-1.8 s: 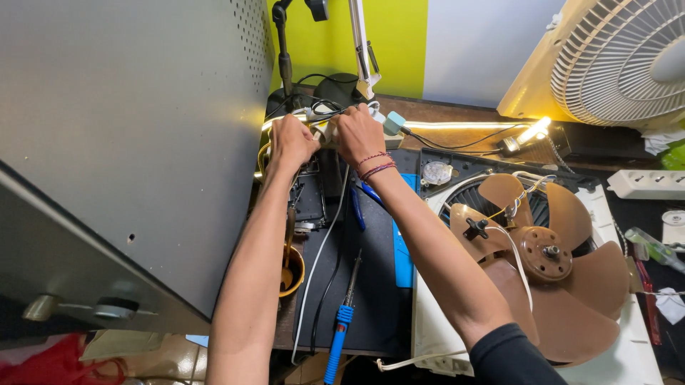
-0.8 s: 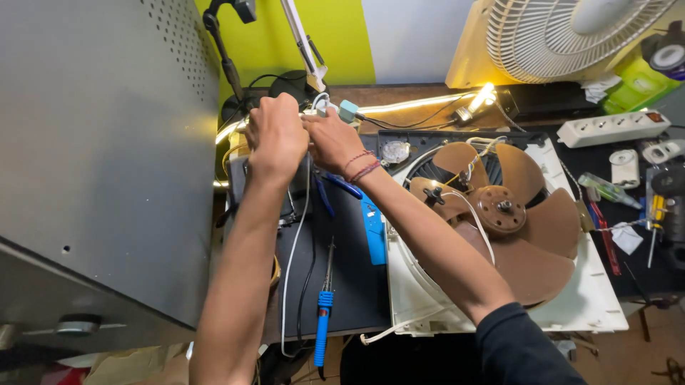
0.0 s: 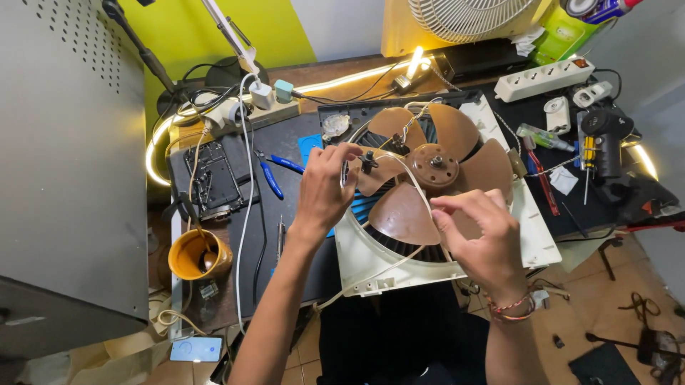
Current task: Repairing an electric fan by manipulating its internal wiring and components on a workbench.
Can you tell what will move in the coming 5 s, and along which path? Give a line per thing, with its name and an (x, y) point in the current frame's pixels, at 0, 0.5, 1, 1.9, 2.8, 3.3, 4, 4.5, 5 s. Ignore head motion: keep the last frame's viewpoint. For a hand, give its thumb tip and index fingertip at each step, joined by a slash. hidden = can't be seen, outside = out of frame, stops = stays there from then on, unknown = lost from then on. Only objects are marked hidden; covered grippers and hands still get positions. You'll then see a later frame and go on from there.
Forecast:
left hand: (353, 171)/(360, 152) (377, 169)/(376, 147) (346, 152)/(362, 145) (362, 143)/(360, 152) (361, 145)/(359, 155) (358, 142)/(357, 153) (359, 143)/(363, 151) stops
right hand: (432, 211)/(430, 202) (444, 221)/(442, 215) (410, 178)/(410, 161) (387, 162)/(380, 150) stops

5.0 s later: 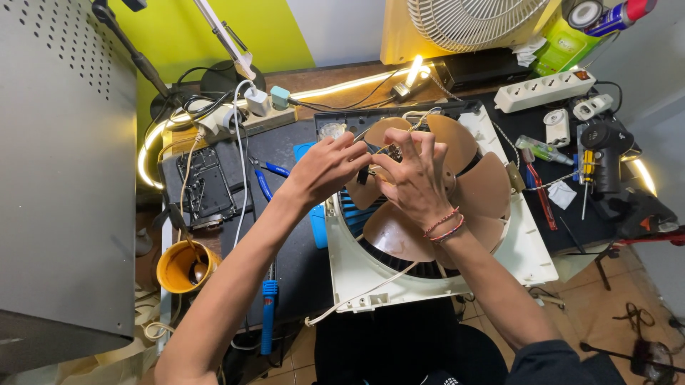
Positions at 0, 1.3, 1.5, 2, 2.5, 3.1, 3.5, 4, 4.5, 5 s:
left hand: (356, 156)/(360, 163) (407, 150)/(418, 155) (498, 185)/(508, 192) (583, 241)/(593, 244) (588, 242)/(598, 239) (580, 234)/(585, 233) (584, 240)/(587, 237) (547, 232)/(560, 231) (441, 264)/(447, 262) (377, 277)/(385, 274)
right hand: (381, 174)/(377, 164) (488, 178)/(495, 166) (564, 190)/(575, 178) (611, 223)/(615, 218) (602, 197)/(603, 194) (608, 191)/(607, 184) (642, 181)/(648, 172) (585, 172)/(588, 165) (486, 191)/(486, 183) (435, 214)/(431, 209)

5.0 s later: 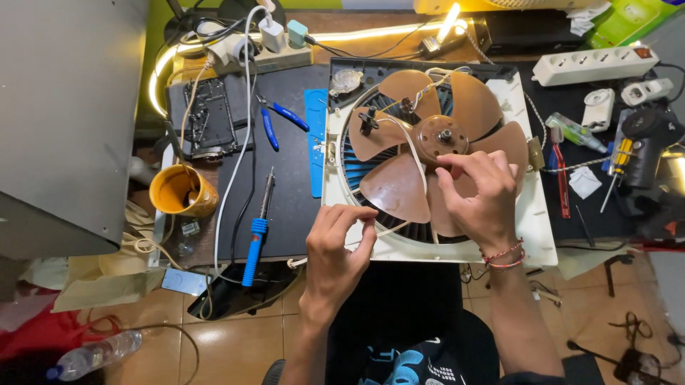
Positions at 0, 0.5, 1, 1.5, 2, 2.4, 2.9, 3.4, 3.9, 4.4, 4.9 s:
opened box fan with brown blades: (439, 160) (439, 160) (439, 160) (448, 165) (455, 167) (418, 174) (354, 192) (370, 179) (424, 157) stops
left hand: (367, 221)/(376, 219) (465, 242)/(480, 242) (528, 276)/(549, 264) (549, 270)/(563, 271) (576, 264)/(586, 267) (581, 249)/(603, 251) unknown
right hand: (441, 169)/(438, 162) (570, 208)/(577, 198) (571, 246)/(554, 244) (591, 250)/(570, 241) (640, 257)/(628, 232) (655, 250)/(634, 234) (624, 248)/(617, 258) (626, 249)/(617, 261) (579, 264)/(575, 269) (600, 211)/(596, 215) (670, 132)/outside

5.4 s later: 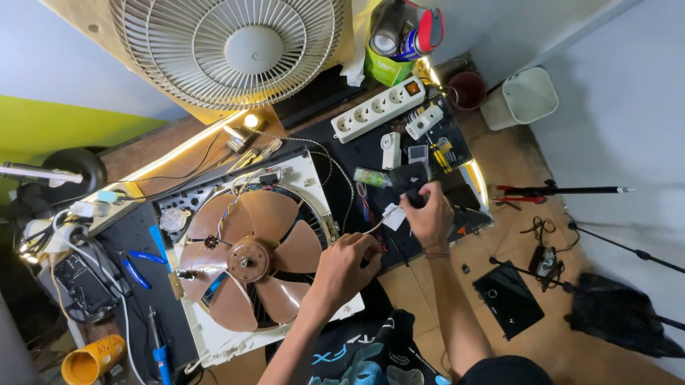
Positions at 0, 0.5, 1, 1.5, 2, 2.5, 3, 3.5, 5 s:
clear yellow tester screwdriver: (260, 156) (260, 156) (260, 156) (260, 156) (255, 147) (243, 194) (176, 283) (172, 281) (407, 292)
black cordless screwdriver: (411, 182) (378, 199) hidden hidden hidden hidden (395, 208) stops
left hand: (379, 257)/(375, 254) (387, 257)/(381, 252) (345, 251)/(342, 245) (288, 246)/(290, 242) (271, 246)/(272, 242) (256, 292)/(252, 287) (137, 355)/(135, 351) (126, 361)/(124, 358) (350, 249)/(348, 249)
right hand: (403, 199)/(421, 195) (382, 216)/(396, 205) (358, 183)/(368, 177) (279, 137)/(270, 146) (273, 132)/(272, 133) (250, 189)/(263, 171) (184, 285)/(200, 271) (180, 279)/(195, 267) (434, 316)/(450, 313)

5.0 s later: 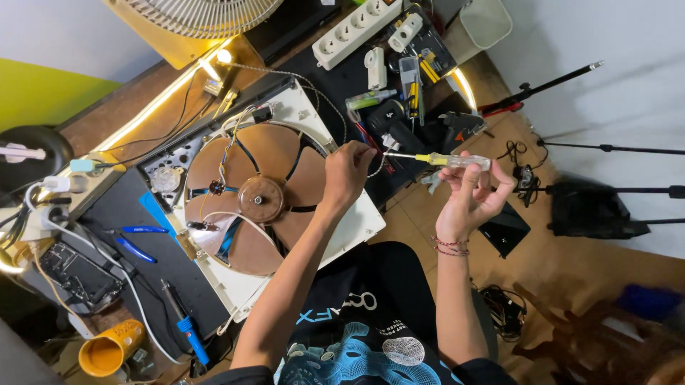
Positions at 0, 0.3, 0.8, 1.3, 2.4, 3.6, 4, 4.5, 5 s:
clear yellow tester screwdriver: (444, 159) (438, 156) (275, 174) (188, 194) (189, 195) (190, 194) (197, 194) (207, 194) (204, 192)
left hand: (370, 150)/(368, 151) (361, 147)/(363, 139) (235, 203)/(230, 198) (135, 263)/(131, 257) (138, 266)/(135, 258) (145, 265)/(145, 256) (152, 261)/(152, 252) stops
right hand: (477, 167)/(491, 164) (466, 161)/(481, 157) (289, 166)/(311, 146) (193, 189)/(210, 167) (191, 190)/(208, 168) (193, 189)/(210, 168) (202, 182)/(221, 161) (214, 180)/(235, 163) (213, 183)/(234, 165)

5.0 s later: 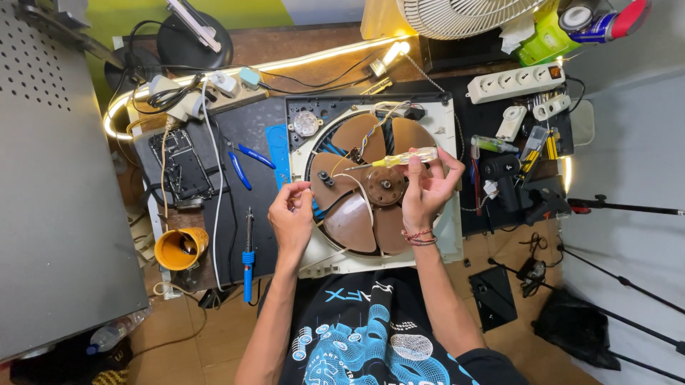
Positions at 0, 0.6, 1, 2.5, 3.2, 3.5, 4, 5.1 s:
clear yellow tester screwdriver: (396, 159) (389, 166) (376, 172) stops
left hand: (307, 195)/(309, 187) (322, 174)/(319, 163) (323, 176)/(319, 170) (318, 180)/(316, 171) stops
right hand: (415, 157)/(439, 151) (409, 165)/(434, 162) (390, 174)/(414, 166) stops

